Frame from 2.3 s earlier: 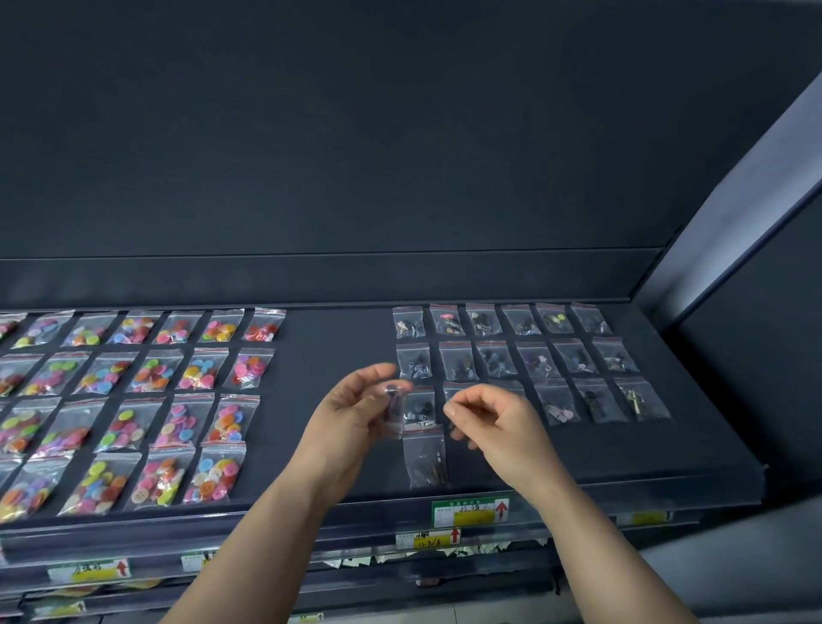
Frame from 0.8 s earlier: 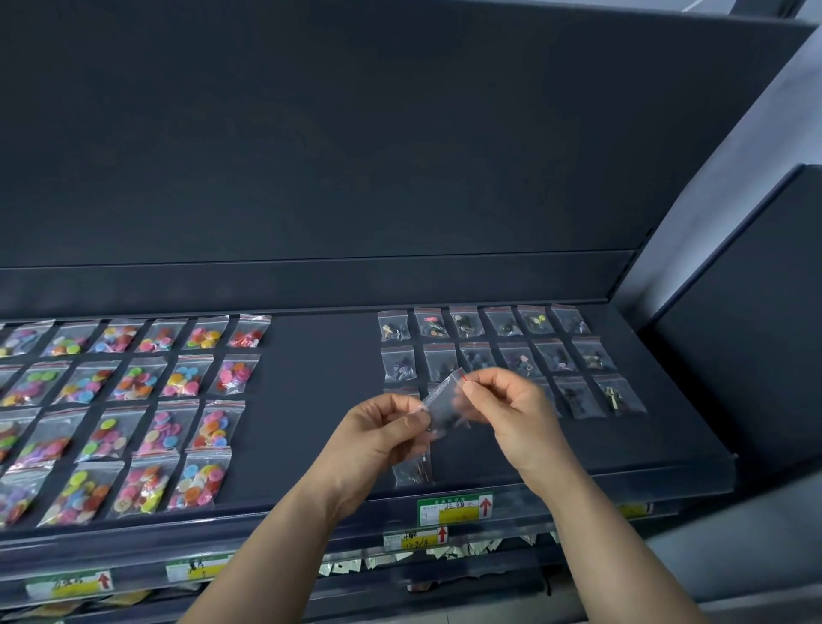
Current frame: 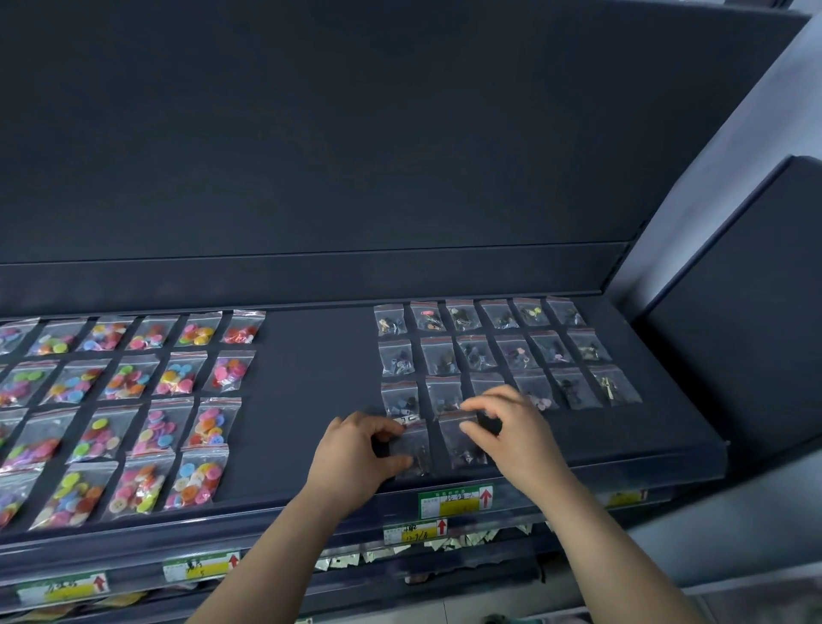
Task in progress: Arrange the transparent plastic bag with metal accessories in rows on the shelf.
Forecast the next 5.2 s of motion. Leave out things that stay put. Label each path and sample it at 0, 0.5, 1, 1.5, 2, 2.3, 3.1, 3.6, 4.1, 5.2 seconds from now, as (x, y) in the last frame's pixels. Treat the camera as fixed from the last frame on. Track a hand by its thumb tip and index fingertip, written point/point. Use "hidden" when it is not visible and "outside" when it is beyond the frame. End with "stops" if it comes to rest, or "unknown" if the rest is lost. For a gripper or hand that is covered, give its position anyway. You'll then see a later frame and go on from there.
left hand: (414, 452)/(405, 420) (412, 450)/(404, 423) (242, 452)/(244, 443) outside outside outside outside outside outside outside
right hand: (462, 420)/(459, 401) (461, 439)/(458, 425) (402, 361)/(393, 355) outside outside outside outside outside outside outside

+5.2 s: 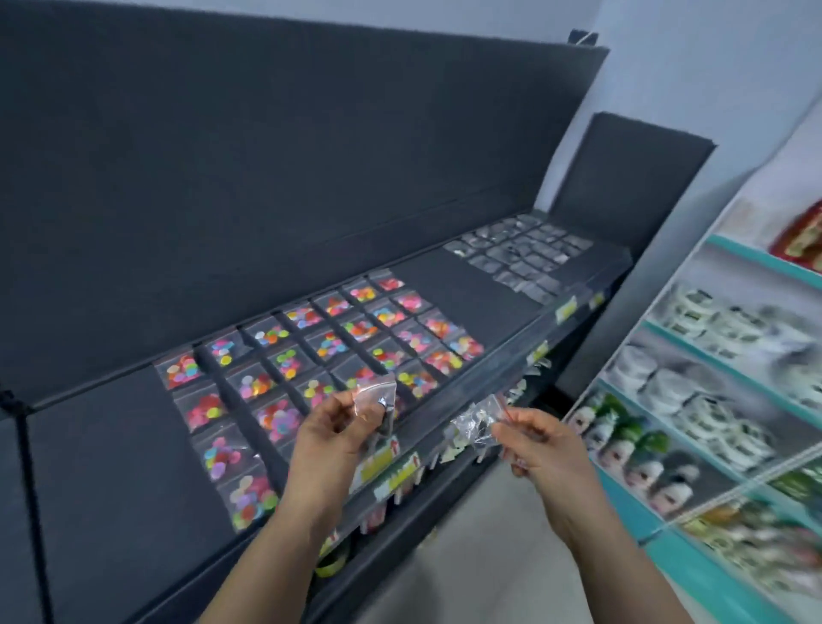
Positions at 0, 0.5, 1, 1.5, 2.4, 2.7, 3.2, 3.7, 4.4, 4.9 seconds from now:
clear zip bag of silver metal accessories: (475, 422) (614, 333) (610, 246) (600, 229) (578, 265) (580, 266) (590, 260) stops
clear zip bag of pink metal accessories: hidden hidden (638, 252) (625, 230) (588, 259) (587, 261) (604, 232) (606, 232) (595, 247) (588, 261)
clear zip bag of blue metal accessories: (376, 403) (538, 316) (570, 256) (573, 245) hidden hidden hidden hidden hidden hidden
left hand: (379, 407)/(379, 400) (532, 298)/(534, 317) (573, 251)/(578, 242) (588, 243)/(580, 242) (562, 277)/(551, 273) (562, 276)/(551, 274) (594, 239)/(592, 248) (593, 236)/(596, 238) (584, 266)/(575, 265) (575, 271)/(560, 265)
right hand: (489, 427)/(492, 423) (625, 331)/(622, 336) (618, 246)/(613, 252) (594, 230)/(592, 238) (570, 269)/(560, 267) (571, 273)/(562, 272) (587, 241)/(579, 229) (595, 238)/(586, 232) (585, 244)/(585, 243) (581, 262)/(572, 256)

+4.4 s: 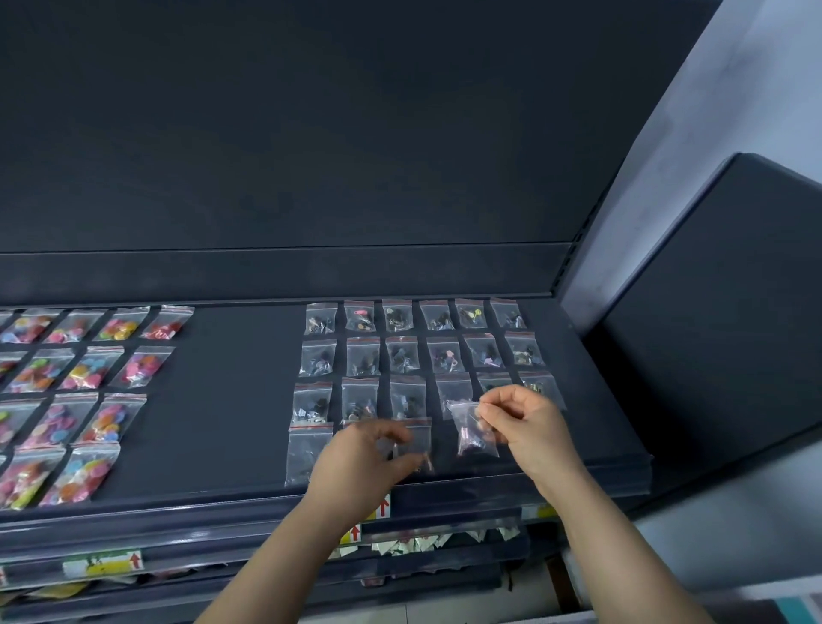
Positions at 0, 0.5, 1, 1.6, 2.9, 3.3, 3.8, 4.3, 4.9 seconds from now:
clear zip bag of pink metal accessories: (473, 428) (462, 444) (466, 445) (472, 452) stops
clear zip bag of blue metal accessories: hidden hidden hidden (448, 414) (498, 414) (513, 439) (513, 442) (520, 446) (520, 446)
left hand: (420, 452)/(411, 440) (413, 449)/(410, 423) (419, 448)/(411, 425) (443, 377)/(468, 364) (483, 399)/(484, 407) (468, 437)/(465, 417) (451, 409)/(461, 398) (497, 401)/(492, 370) (505, 407)/(488, 394)
right hand: (482, 409)/(478, 408) (461, 438)/(458, 416) (459, 443)/(462, 415) (455, 406)/(451, 423) (509, 401)/(504, 403) (521, 424)/(524, 418) (515, 442)/(516, 429) (506, 408)/(502, 407) (526, 416)/(527, 416)

